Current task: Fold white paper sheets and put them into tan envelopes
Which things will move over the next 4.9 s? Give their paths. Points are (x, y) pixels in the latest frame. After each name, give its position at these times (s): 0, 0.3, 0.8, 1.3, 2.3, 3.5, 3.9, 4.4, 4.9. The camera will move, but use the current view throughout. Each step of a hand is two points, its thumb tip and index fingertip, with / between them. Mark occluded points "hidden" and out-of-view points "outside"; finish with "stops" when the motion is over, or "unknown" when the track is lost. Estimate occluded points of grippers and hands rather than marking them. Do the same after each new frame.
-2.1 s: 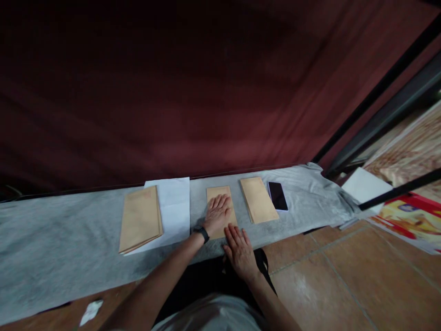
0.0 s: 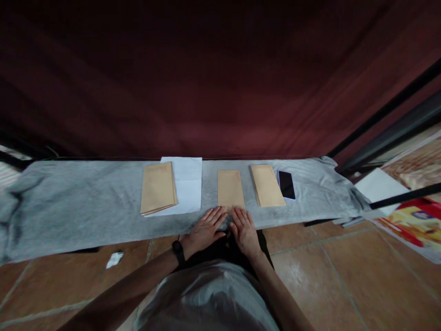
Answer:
left hand: (225, 234)/(228, 216) (225, 235)/(228, 216) (224, 234)/(228, 216) (226, 227)/(229, 215) (240, 192)/(240, 182) (235, 217)/(238, 203) (226, 221)/(230, 211) (225, 220)/(230, 210) (225, 219)/(229, 206)
right hand: (234, 225)/(233, 211) (237, 224)/(237, 211) (243, 223)/(244, 211) (232, 225)/(231, 211) (234, 223)/(233, 209) (234, 224)/(232, 212) (240, 215)/(243, 205) (239, 207)/(238, 209) unknown

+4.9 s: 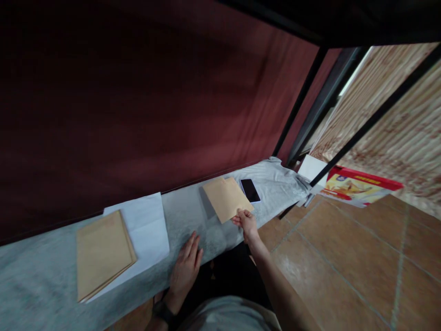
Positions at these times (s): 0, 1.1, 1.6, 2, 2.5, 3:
left hand: (200, 253)/(201, 236) (226, 221)/(221, 211) unknown

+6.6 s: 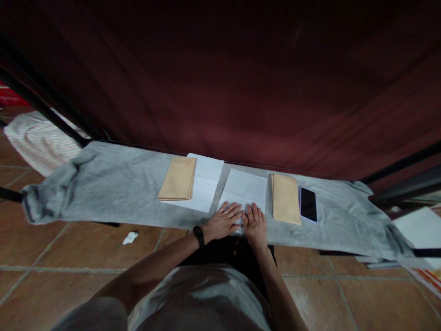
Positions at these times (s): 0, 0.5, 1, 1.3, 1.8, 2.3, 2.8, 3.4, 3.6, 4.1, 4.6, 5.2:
white paper sheet: (242, 198) (242, 196) (243, 199) (243, 198) (244, 199) (244, 198) (244, 198) (244, 198) (244, 199) (243, 199) (261, 180) (246, 200)
left hand: (239, 228)/(244, 215) (241, 225)/(244, 211) (239, 214)/(240, 200) (249, 212)/(250, 200) (235, 199)/(233, 185) (245, 210)/(248, 200) (241, 220)/(244, 207) (232, 214)/(231, 200) (230, 207)/(228, 195) (235, 184)/(231, 185) (246, 170)/(243, 172) (222, 196)/(230, 198)
right hand: (244, 218)/(247, 207) (244, 214)/(244, 203) (251, 214)/(254, 202) (251, 214)/(254, 202) (251, 212)/(254, 201) (251, 212)/(254, 201) (250, 213)/(253, 202) (249, 219)/(253, 207) (250, 220)/(254, 208) (251, 220)/(254, 208) (273, 196)/(275, 186) (264, 219)/(262, 204)

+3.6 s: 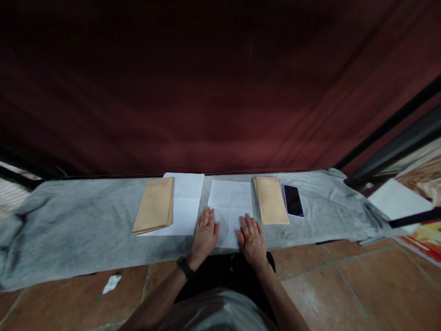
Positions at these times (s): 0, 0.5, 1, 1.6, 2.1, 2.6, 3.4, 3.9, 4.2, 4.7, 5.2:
white paper sheet: (229, 211) (228, 211) (239, 190) (230, 214) (226, 219) (227, 219) (226, 217) (226, 216) (227, 217) (227, 217) (224, 223)
left hand: (216, 224)/(213, 211) (217, 199)/(214, 199) (219, 185)/(218, 187) (204, 215)/(213, 215) (200, 231)/(213, 222) (219, 224)/(228, 215) (224, 196)/(222, 187) (243, 197)/(244, 188) (235, 220)/(239, 210) (213, 259)/(221, 243) (199, 251)/(206, 247)
right hand: (239, 233)/(241, 218) (239, 232)/(241, 219) (255, 203)/(256, 192) (251, 230)/(247, 214) (251, 241)/(240, 233) (247, 242)/(241, 227) (246, 245)/(241, 226) (244, 244)/(241, 225) (245, 244)/(242, 226) (246, 243)/(240, 229) (249, 246)/(242, 239)

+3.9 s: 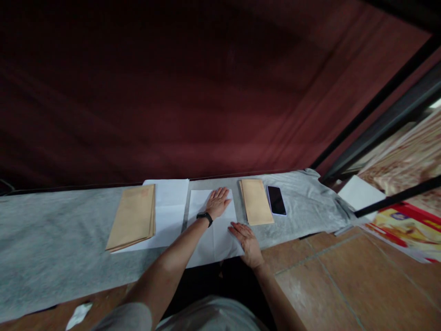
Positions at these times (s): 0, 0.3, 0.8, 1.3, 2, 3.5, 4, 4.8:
left hand: (229, 201)/(230, 192) (222, 225)/(226, 214) (200, 269)/(208, 250) (184, 262)/(191, 257) (188, 235)/(188, 240) (195, 230)/(193, 238) (194, 225)/(191, 224) (195, 220)/(192, 220)
right hand: (231, 248)/(228, 229) (233, 248)/(229, 230) (233, 248)/(227, 233) (237, 249)/(230, 243) (237, 233)/(236, 234) (236, 230)/(238, 227) (235, 224)/(239, 214) (230, 217)/(231, 207)

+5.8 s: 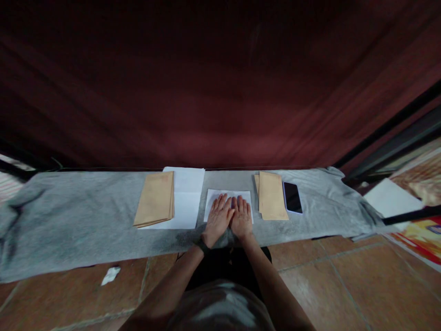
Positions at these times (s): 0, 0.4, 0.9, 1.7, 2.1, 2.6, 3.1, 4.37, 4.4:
left hand: (230, 210)/(230, 199) (225, 210)/(224, 199) (225, 211)/(224, 199) (238, 206)/(235, 194) (234, 203)/(229, 193) (225, 206)/(217, 195) stops
right hand: (232, 212)/(234, 199) (233, 208)/(234, 198) (229, 201)/(232, 192) (238, 206)/(240, 194) (237, 204)/(240, 194) (237, 204)/(241, 194) (237, 204)/(241, 194) (234, 210)/(236, 199) (234, 210)/(237, 199)

